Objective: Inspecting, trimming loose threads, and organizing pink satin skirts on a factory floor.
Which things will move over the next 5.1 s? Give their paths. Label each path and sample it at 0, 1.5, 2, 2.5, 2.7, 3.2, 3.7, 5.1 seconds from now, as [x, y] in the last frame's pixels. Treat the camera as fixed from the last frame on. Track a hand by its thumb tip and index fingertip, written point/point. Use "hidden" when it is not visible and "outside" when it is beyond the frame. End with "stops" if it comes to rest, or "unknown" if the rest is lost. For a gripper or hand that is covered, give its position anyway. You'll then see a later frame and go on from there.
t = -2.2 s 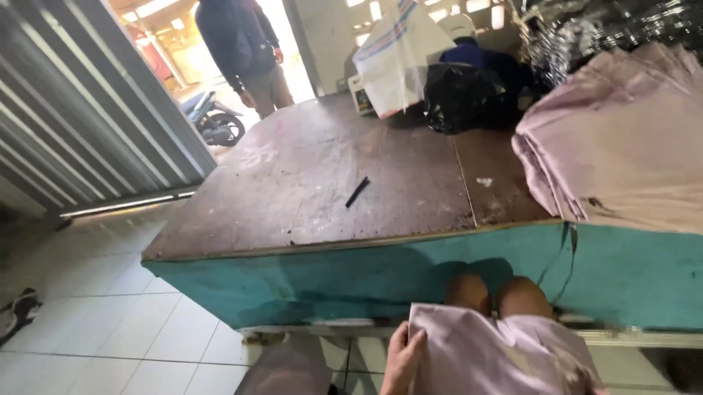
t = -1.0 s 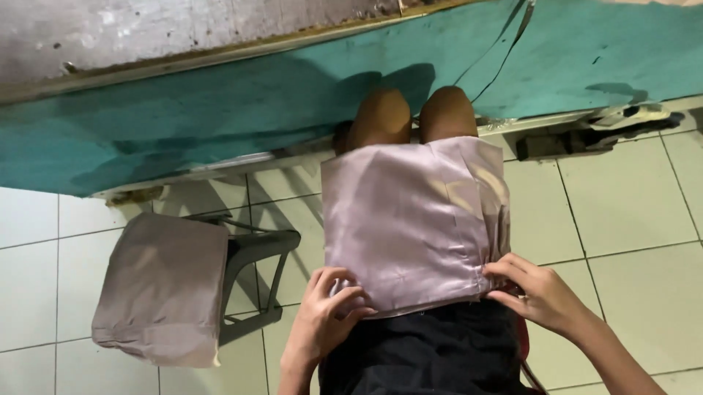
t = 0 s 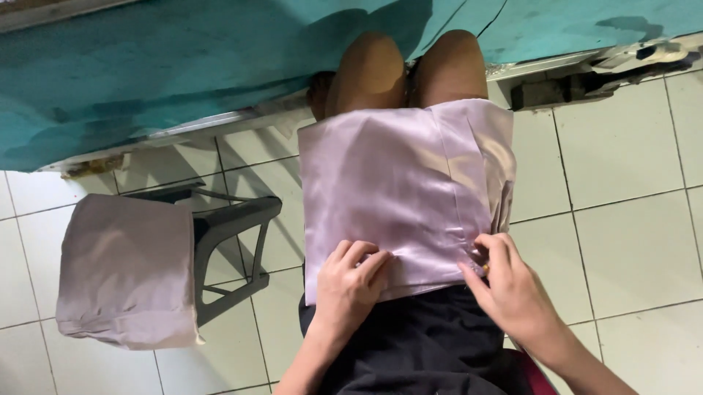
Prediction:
yellow-handled thread snips: [483, 263] [406, 274] [400, 272] [402, 271] [400, 274] [408, 267] [562, 257] [510, 278]
left hand: [387, 256]/[386, 255] [379, 268]/[383, 264] [380, 268]/[383, 264] [382, 268]/[383, 263] [380, 267]/[383, 262] [382, 267]/[383, 263] [368, 311]/[356, 286] [475, 272]/[471, 273]
right hand: [462, 268]/[476, 246] [408, 289]/[414, 271] [404, 282]/[411, 272] [407, 281]/[411, 273] [405, 283]/[408, 271] [414, 277]/[413, 271] [531, 271]/[534, 254] [505, 290]/[513, 277]

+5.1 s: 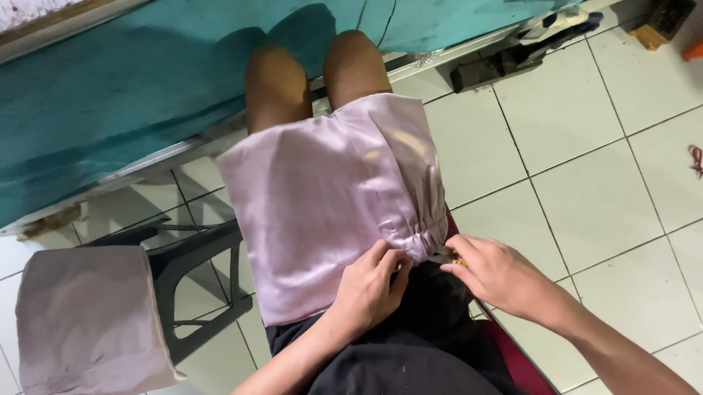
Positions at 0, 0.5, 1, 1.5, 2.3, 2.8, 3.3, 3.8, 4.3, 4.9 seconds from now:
pink satin skirt: [335, 206] [335, 203] [338, 186] [348, 184] [343, 188] [344, 192] [338, 200] [339, 194] [341, 194] [345, 196]
yellow-handled thread snips: [448, 258] [423, 266] hidden hidden [461, 256] [442, 215] [441, 210] [442, 214] [444, 222] [417, 226]
right hand: [444, 270]/[451, 256] [424, 275]/[435, 269] [430, 261]/[429, 239] [427, 275]/[429, 249] [436, 254]/[429, 245] [421, 214]/[422, 213] [417, 213]/[421, 215] [418, 215]/[424, 216] [438, 233]/[449, 220] [415, 233]/[430, 227]

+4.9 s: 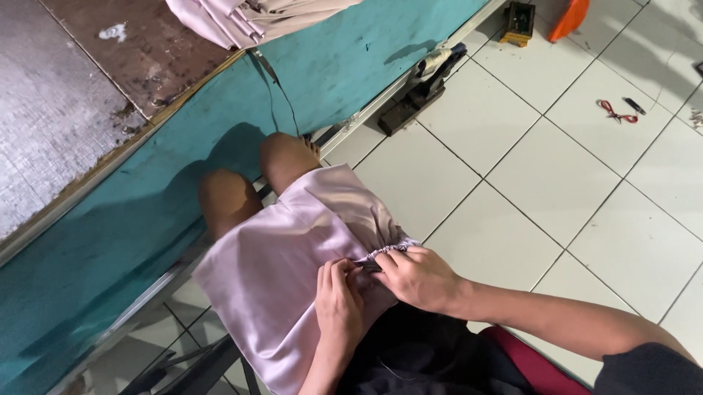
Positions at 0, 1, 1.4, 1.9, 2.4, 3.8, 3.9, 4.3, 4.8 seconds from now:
pink satin skirt: [302, 267] [278, 293] [272, 294] [279, 287] [281, 287] [281, 287] [279, 286] [278, 288] [276, 292]
yellow-handled thread snips: [371, 267] [354, 255] [349, 251] [353, 252] [330, 308] [316, 287] [317, 287] [319, 298] [306, 324]
left hand: [353, 269]/[351, 267] [259, 373]/[256, 373] [300, 344]/[301, 333] [303, 310]/[307, 307] [296, 308]/[292, 316] [297, 322]/[292, 323] [297, 322]/[296, 322] [295, 326]/[297, 325] [293, 341]/[295, 340]
right hand: [372, 274]/[382, 263] [350, 268]/[349, 243] [353, 260]/[345, 246] [352, 260]/[346, 247] [333, 319]/[332, 299] [313, 299]/[319, 282] [313, 300]/[317, 282] [317, 310]/[318, 294] [316, 327]/[312, 317]

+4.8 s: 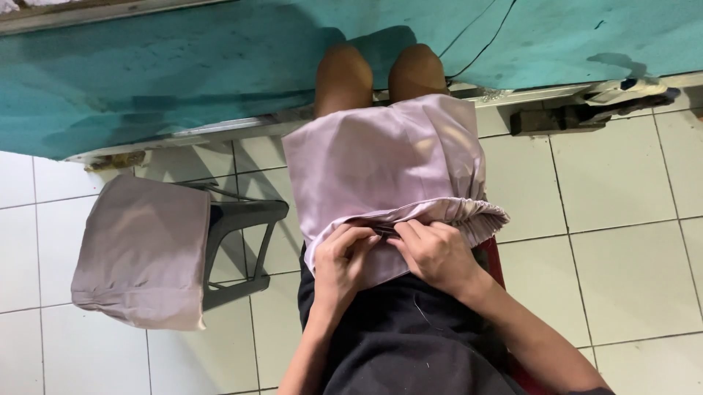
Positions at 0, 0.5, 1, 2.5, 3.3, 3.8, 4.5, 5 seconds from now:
yellow-handled thread snips: [388, 232] [405, 205] [399, 201] [462, 199] [493, 214] [490, 212] [472, 230] [452, 215]
left hand: [375, 235]/[377, 236] [268, 219]/[285, 224] [389, 246]/[368, 222] [265, 221]/[253, 207] [431, 234]/[436, 214] [452, 209]/[452, 204] [437, 197]/[434, 198] [442, 198]/[432, 200]
right hand: [395, 240]/[396, 229] [398, 216]/[407, 204] [395, 210]/[401, 199] [456, 210]/[452, 194] [477, 216]/[469, 203] [473, 213]/[463, 201] [463, 236]/[471, 223] [449, 225]/[459, 221]

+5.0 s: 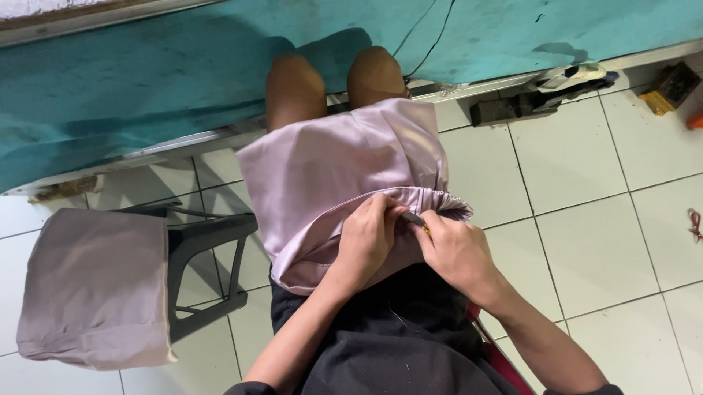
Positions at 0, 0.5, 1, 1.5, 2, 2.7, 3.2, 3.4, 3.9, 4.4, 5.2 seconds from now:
pink satin skirt: [349, 190] [351, 199] [350, 205] [349, 205] [346, 200] stops
yellow-handled thread snips: [417, 222] [456, 205] [465, 242] [491, 224] [475, 192] [440, 208] [357, 260] [349, 257] [345, 255] [448, 213] [424, 226]
left hand: [405, 208]/[394, 210] [115, 253]/[124, 257] [316, 297]/[295, 271] [268, 282]/[260, 279] [260, 238]/[252, 237] [324, 241]/[321, 243] [325, 242]/[318, 246] [325, 243]/[316, 246] [326, 245]/[317, 248] [318, 233]/[326, 213] [405, 201]/[396, 199]
right hand: [415, 232]/[425, 227] [446, 214]/[454, 208] [446, 249]/[440, 234] [488, 226]/[472, 213] [454, 186]/[457, 187] [432, 215]/[435, 200] [353, 268]/[357, 253] [347, 266]/[352, 253] [346, 262]/[348, 254] [436, 215]/[443, 212] [415, 235]/[423, 225]

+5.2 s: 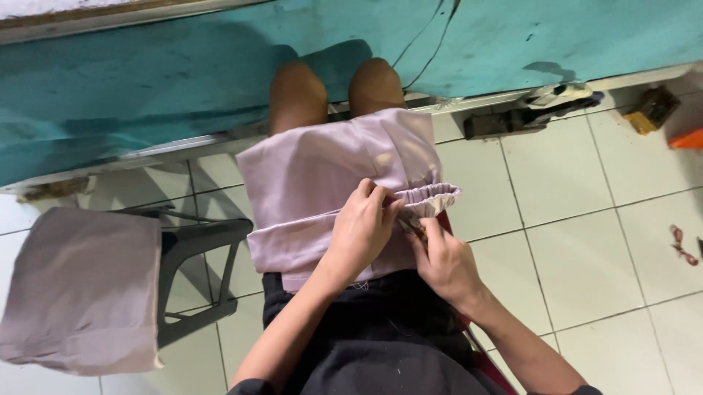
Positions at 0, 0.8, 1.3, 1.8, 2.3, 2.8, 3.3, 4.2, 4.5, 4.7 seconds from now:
yellow-handled thread snips: [416, 229] [409, 221] [477, 197] [441, 225] [440, 257] [439, 259] [433, 257] [434, 249] [444, 246] [492, 224]
left hand: [398, 204]/[390, 202] [398, 209]/[390, 208] [223, 199]/[168, 188] [387, 242]/[390, 206] [407, 252]/[394, 239] [409, 245]/[406, 242] [408, 239]/[405, 238] [411, 248]/[411, 244] [390, 241]/[395, 237] [253, 225]/[234, 207]
right hand: [408, 238]/[416, 228] [405, 229]/[409, 220] [466, 201]/[468, 201] [421, 227]/[421, 218] [428, 234]/[430, 240] [428, 236]/[428, 240] [431, 239]/[426, 243] [425, 255]/[435, 249] [440, 253]/[445, 246] [483, 239]/[483, 225]

